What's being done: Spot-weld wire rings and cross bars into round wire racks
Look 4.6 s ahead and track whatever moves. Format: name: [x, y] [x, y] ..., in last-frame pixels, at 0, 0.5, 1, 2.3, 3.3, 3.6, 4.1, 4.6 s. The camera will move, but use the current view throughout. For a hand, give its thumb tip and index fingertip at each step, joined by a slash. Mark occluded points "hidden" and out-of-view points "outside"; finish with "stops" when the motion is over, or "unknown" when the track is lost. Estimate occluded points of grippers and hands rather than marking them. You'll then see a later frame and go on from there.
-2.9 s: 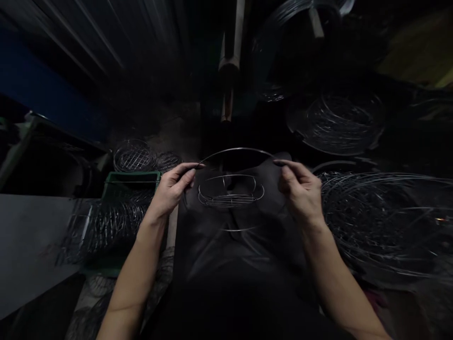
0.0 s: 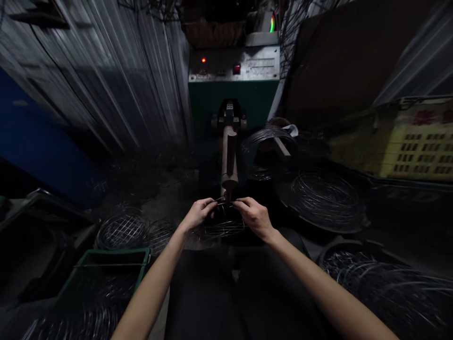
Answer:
round wire rack with cross bars: [224, 221] [226, 220] [221, 217] [222, 214] [227, 218] [224, 217] [226, 251] [231, 268]
thin wire ring: [224, 218] [227, 218] [223, 215] [224, 212] [229, 216] [224, 216] [227, 252] [232, 268]
left hand: [218, 203]/[216, 212] [221, 200]/[222, 207] [223, 202]/[222, 209] [223, 198]/[224, 205] [216, 202]/[214, 209] [206, 202]/[209, 204] [224, 261]/[221, 243] [226, 272]/[225, 261]
right hand: [239, 206]/[232, 204] [241, 203]/[236, 200] [239, 206]/[232, 204] [238, 201]/[234, 199] [255, 202]/[255, 201] [245, 211]/[243, 211] [244, 251]/[242, 248] [241, 262]/[239, 258]

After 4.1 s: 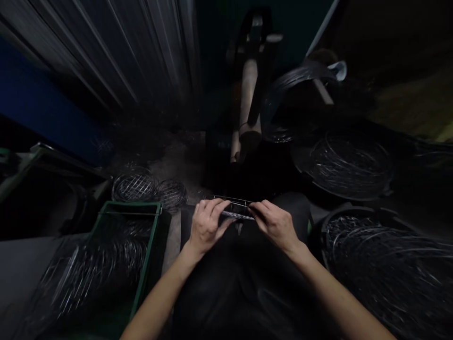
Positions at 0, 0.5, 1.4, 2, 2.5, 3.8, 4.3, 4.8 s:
round wire rack with cross bars: [234, 209] [238, 223] [239, 225] [240, 227] [227, 225] hidden hidden [184, 202]
thin wire ring: [234, 210] [238, 223] [239, 225] [240, 227] [227, 225] hidden hidden [184, 202]
left hand: [232, 218]/[230, 201] [232, 226]/[232, 217] [238, 224]/[229, 225] [236, 228]/[228, 227] [215, 204]/[218, 197] unknown
right hand: [252, 209]/[250, 207] [247, 218]/[246, 215] [246, 221]/[248, 222] [246, 223]/[246, 223] [253, 231]/[244, 219] unknown

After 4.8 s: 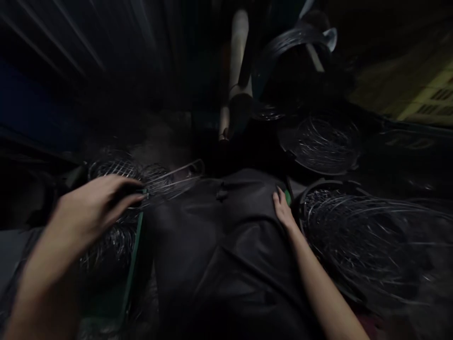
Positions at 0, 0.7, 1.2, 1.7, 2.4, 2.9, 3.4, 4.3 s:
round wire rack with cross bars: [168, 179] [227, 174] [224, 161] [224, 148] [223, 148] [228, 150] [223, 159] [221, 153]
thin wire ring: [168, 179] [227, 174] [224, 160] [224, 148] [223, 147] [228, 149] [224, 158] [221, 152]
left hand: [151, 200]/[149, 188] [222, 171]/[221, 165] [216, 156]/[217, 153] [217, 145]/[217, 142] [219, 138]/[217, 138] [211, 137]/[206, 129] [218, 151]/[220, 148] [219, 140]/[220, 136]
right hand: [274, 195]/[274, 189] [245, 170]/[238, 162] [240, 155]/[237, 155] [238, 144]/[237, 144] [240, 138]/[239, 136] [249, 144]/[245, 146] [232, 149]/[232, 143] [231, 135]/[229, 133]

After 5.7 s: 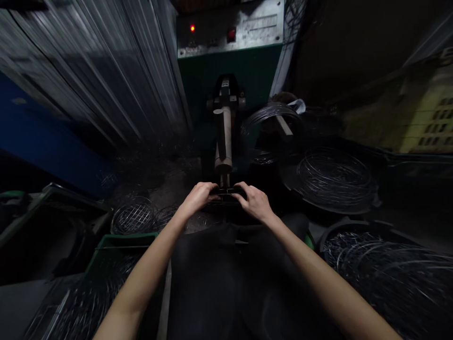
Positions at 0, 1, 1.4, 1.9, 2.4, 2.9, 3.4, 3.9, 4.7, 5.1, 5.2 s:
left hand: [219, 197]/[219, 193] [220, 192]/[218, 189] [220, 191]/[218, 187] [212, 193]/[209, 180] [219, 198]/[218, 193] [219, 191]/[218, 190] [220, 190]/[218, 189] [212, 192]/[210, 184] [221, 198]/[222, 194] stops
right hand: [233, 194]/[236, 188] [236, 186]/[235, 179] [262, 198]/[258, 195] [250, 196]/[247, 191] [237, 194]/[236, 189] [235, 187]/[235, 183] [250, 185]/[247, 179] [249, 193]/[247, 194] [232, 199]/[234, 196] [233, 193]/[235, 191] [233, 193]/[235, 190]

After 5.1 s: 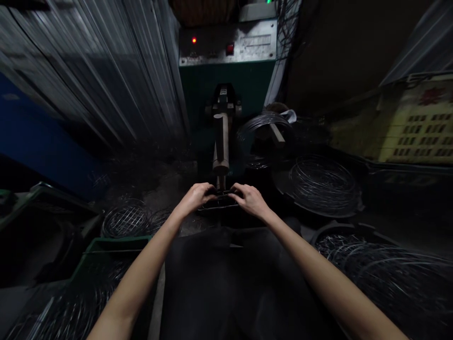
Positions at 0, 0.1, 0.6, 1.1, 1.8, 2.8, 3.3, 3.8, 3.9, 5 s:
left hand: [217, 197]/[217, 193] [217, 196]/[217, 193] [217, 196]/[217, 191] [216, 192]/[217, 189] [210, 192]/[209, 188] [214, 199]/[213, 194] [215, 200]/[216, 195] [217, 198]/[217, 192] [218, 197]/[217, 192] [218, 193]/[219, 188]
right hand: [229, 195]/[231, 193] [229, 194]/[231, 192] [229, 192]/[230, 191] [226, 189]/[227, 188] [248, 193]/[246, 194] [238, 200]/[236, 197] [239, 199]/[236, 196] [239, 195]/[239, 195] [240, 195]/[239, 195] [240, 189]/[238, 190]

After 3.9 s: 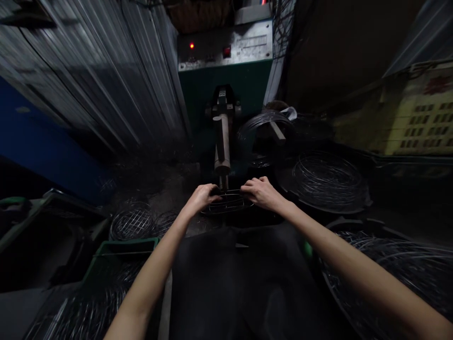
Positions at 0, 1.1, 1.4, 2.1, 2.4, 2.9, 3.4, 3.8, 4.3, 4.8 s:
left hand: [221, 198]/[220, 193] [221, 193]/[222, 188] [221, 193]/[221, 188] [209, 193]/[208, 183] [214, 198]/[218, 191] [212, 201]/[218, 198] [211, 205]/[213, 201] [212, 204]/[214, 200] [219, 199]/[218, 186] [218, 196]/[216, 183]
right hand: [243, 195]/[242, 195] [243, 188]/[241, 190] [240, 188]/[240, 190] [245, 197]/[242, 196] [235, 199]/[229, 197] [237, 206]/[228, 196] [233, 205]/[221, 201] [235, 203]/[220, 194] [241, 200]/[234, 195] [240, 196]/[233, 192]

